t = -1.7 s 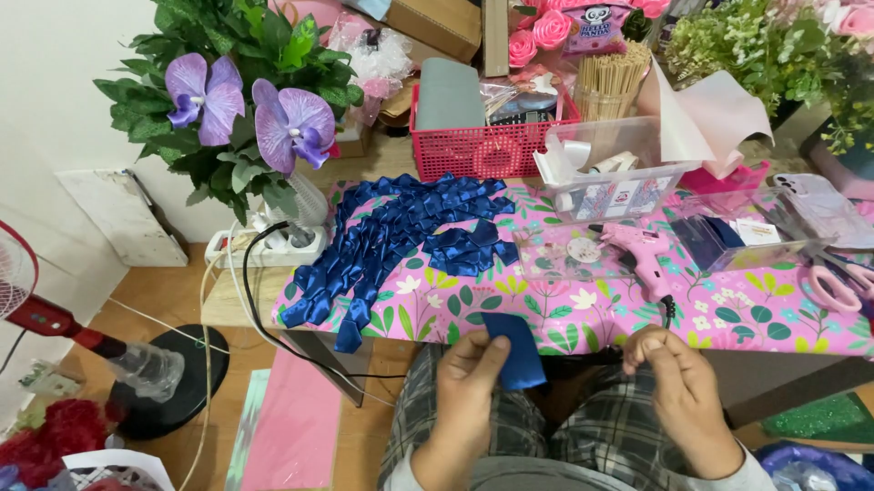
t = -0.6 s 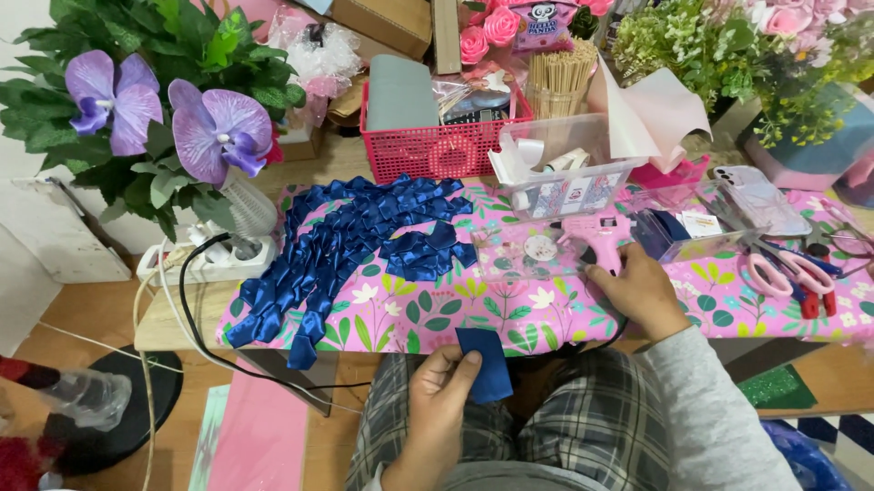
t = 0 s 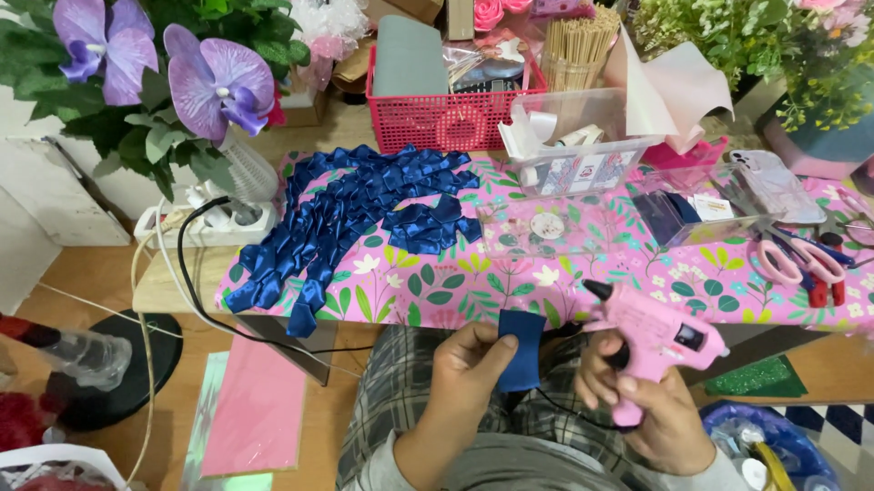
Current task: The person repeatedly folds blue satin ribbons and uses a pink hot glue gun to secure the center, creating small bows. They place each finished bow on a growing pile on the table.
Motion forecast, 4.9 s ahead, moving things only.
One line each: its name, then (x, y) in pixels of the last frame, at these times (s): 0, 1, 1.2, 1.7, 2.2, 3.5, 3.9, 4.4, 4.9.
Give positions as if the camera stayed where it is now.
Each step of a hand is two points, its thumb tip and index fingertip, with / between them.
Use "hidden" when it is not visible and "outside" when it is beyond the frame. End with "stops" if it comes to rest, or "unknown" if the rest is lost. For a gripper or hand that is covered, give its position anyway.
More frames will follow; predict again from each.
pink hot glue gun: (653, 334) (600, 396) (599, 396) (599, 397) (615, 389) (606, 384) (607, 384) (633, 377) (572, 422)
blue satin ribbon piece: (519, 351) (522, 370) (523, 368) (527, 363) (523, 373) (519, 376) (521, 375) (512, 358) (500, 350)
left hand: (510, 338)/(498, 353) (515, 370)/(501, 392) (516, 369)/(502, 388) (517, 370)/(508, 383) (516, 363)/(511, 375) (510, 361)/(507, 365) (512, 361)/(506, 369) (503, 350)/(493, 362) (487, 337)/(478, 354)
right hand: (621, 381)/(605, 357) (566, 413)/(569, 357) (567, 411)/(569, 365) (564, 412)/(563, 366) (577, 406)/(578, 352) (571, 397)/(566, 352) (573, 399)/(560, 354) (595, 390)/(598, 338) (543, 435)/(568, 439)

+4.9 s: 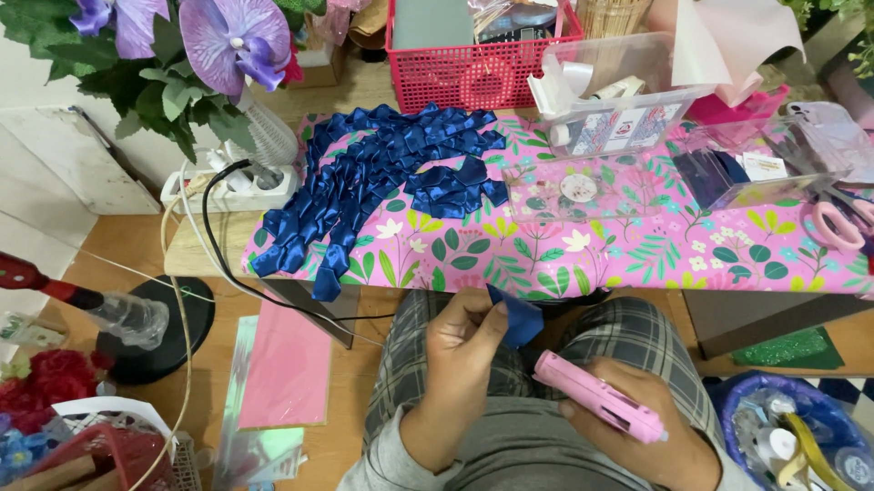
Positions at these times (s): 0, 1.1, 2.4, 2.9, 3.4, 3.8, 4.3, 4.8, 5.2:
pink hot glue gun: (593, 394) (588, 389) (607, 376) (608, 372) (677, 297) (642, 372) (624, 207) (617, 194) (620, 197)
blue satin ribbon piece: (518, 319) (527, 316) (515, 319) (514, 313) (506, 305) (508, 310) (509, 314) (521, 318) (571, 356)
left hand: (504, 306)/(495, 322) (513, 312)/(503, 322) (503, 307)/(490, 317) (499, 303)/(487, 309) (489, 300)/(483, 309) (494, 303)/(487, 309) (498, 307)/(491, 314) (510, 311)/(502, 317) (560, 340)/(550, 351)
right hand: (561, 406)/(587, 410) (561, 397)/(583, 406) (579, 387)/(601, 395) (582, 384)/(614, 396) (642, 329)/(643, 298) (608, 394)/(597, 336) (619, 230)/(633, 246) (631, 214)/(636, 207) (604, 349)/(599, 317)

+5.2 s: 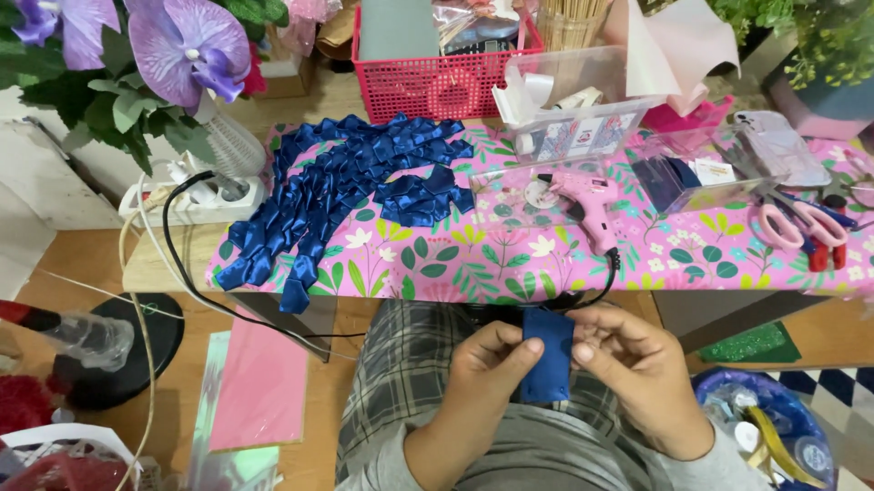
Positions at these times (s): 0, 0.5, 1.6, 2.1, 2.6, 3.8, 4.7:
blue satin ribbon piece: (546, 356) (547, 370) (553, 375) (550, 378) (549, 371) (545, 362) (540, 357)
left hand: (535, 341)/(526, 352) (543, 357)/(550, 341) (553, 367)/(560, 355) (552, 367)/(555, 355) (548, 360)/(555, 347) (528, 350)/(523, 361) (534, 354)/(524, 366)
right hand: (577, 348)/(572, 318) (575, 356)/(568, 338) (577, 355)/(563, 325) (575, 351)/(564, 338) (596, 355)/(570, 335) (573, 362)/(560, 345) (556, 376)/(536, 360)

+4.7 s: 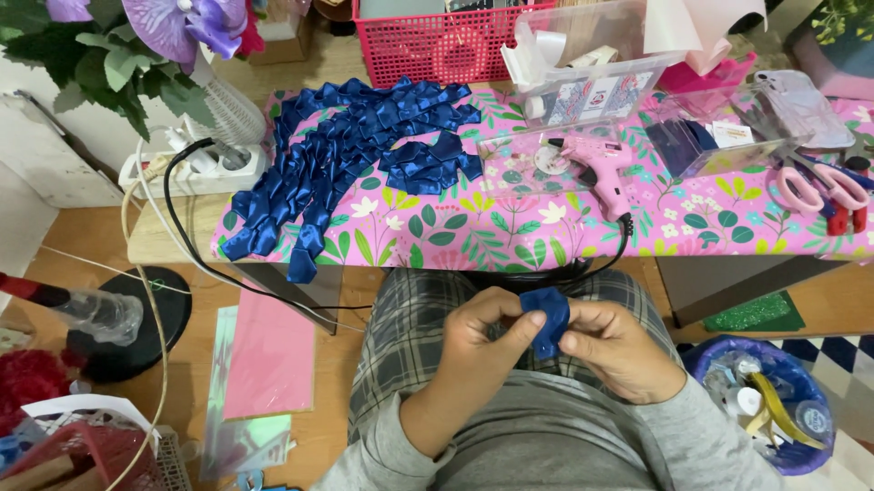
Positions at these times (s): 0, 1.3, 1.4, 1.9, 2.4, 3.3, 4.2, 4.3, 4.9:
left hand: (540, 317)/(529, 329) (533, 313)/(533, 323) (532, 311)/(530, 322) (537, 320)/(546, 312) (512, 307)/(517, 305) (509, 302)/(514, 301) (530, 314)/(533, 308) (533, 319)/(536, 314) (533, 321)/(531, 315)
right hand: (562, 340)/(541, 325) (547, 342)/(562, 353) (547, 341)/(570, 351) (548, 337)/(566, 348) (603, 305)/(549, 320) (569, 344)/(542, 333) (571, 324)/(550, 318) (572, 325)/(550, 314) (565, 319)/(567, 333)

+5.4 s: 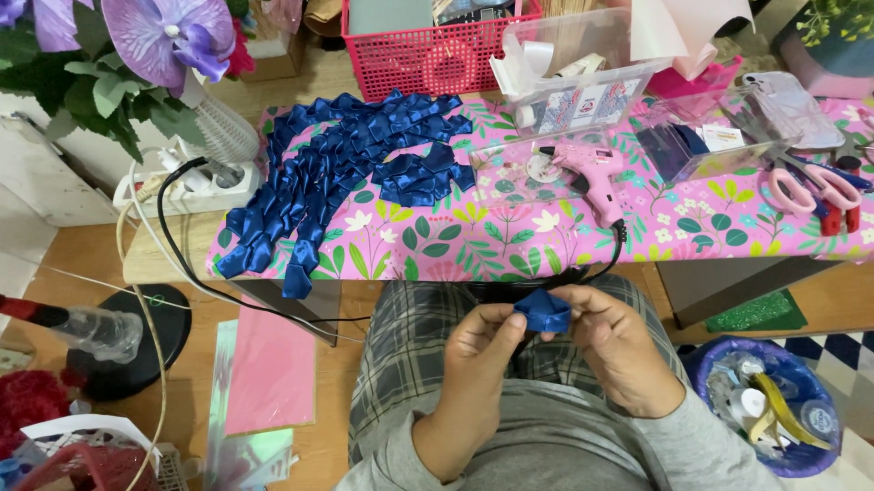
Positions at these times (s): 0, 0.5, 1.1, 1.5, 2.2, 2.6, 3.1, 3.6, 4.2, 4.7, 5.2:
blue satin ribbon piece: (544, 312) (548, 315) (548, 316) (544, 316) (542, 319) (542, 308) (396, 159) (374, 165) (372, 172) stops
left hand: (516, 319)/(515, 313) (528, 325)/(527, 319) (527, 321)/(528, 312) (521, 322)/(524, 312) (520, 320)/(521, 314) (518, 314)/(518, 304) (384, 178)/(385, 169) (389, 175)/(385, 172) (405, 188)/(389, 179) (396, 188)/(387, 177) (391, 188)/(389, 183)
right hand: (599, 324)/(549, 295) (560, 318)/(578, 334) (591, 320)/(553, 301) (559, 317)/(561, 327) (556, 321)/(556, 329) (565, 314)/(556, 305) (728, 139)/(730, 125) (674, 130)/(680, 135) (672, 142)/(681, 139) (686, 137)/(686, 130) (708, 123)/(708, 104)

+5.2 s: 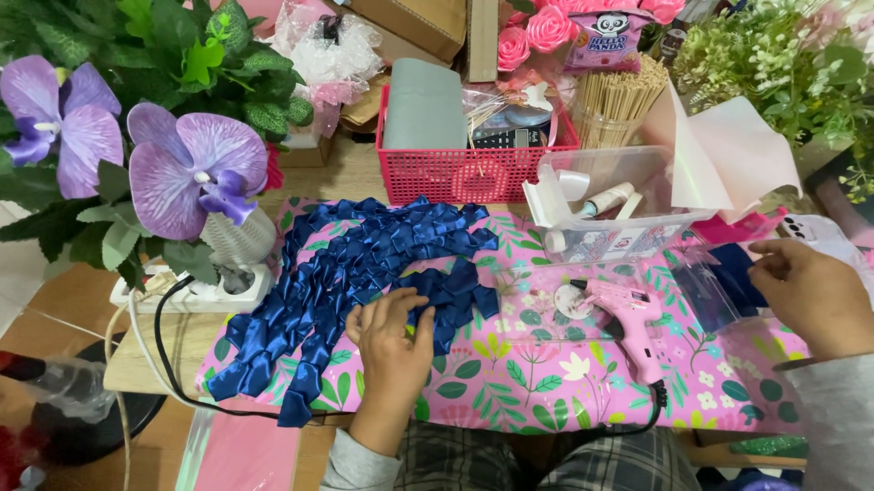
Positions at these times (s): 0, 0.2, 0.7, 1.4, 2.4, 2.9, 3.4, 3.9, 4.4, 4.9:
pink hot glue gun: (627, 311) (627, 311) (627, 311) (627, 311) (617, 267) (609, 259) (693, 379) outside (637, 489) (631, 488)
blue satin ribbon piece: (422, 318) (421, 323) (429, 332) (448, 338) stops
blue satin ribbon piece: (735, 273) (763, 256) (485, 400) (465, 353) (519, 400) (509, 387) (520, 410) (552, 472) (551, 465) (550, 461)
left hand: (431, 312)/(428, 305) (432, 312)/(429, 311) (437, 311)/(435, 310) (335, 362)/(350, 368) (513, 390)/(500, 415) (502, 381)/(506, 368) (511, 396)/(485, 437) (545, 462)/outside (544, 465)/outside (546, 466)/outside
right hand: (756, 270)/(755, 248) (783, 260)/(788, 230) (504, 397)/(461, 352) (481, 352)/(456, 306) (617, 292)/(640, 284) (599, 299)/(627, 297) (630, 405)/(633, 370) outside/(585, 465) outside/(588, 473) (587, 490)/(579, 458)

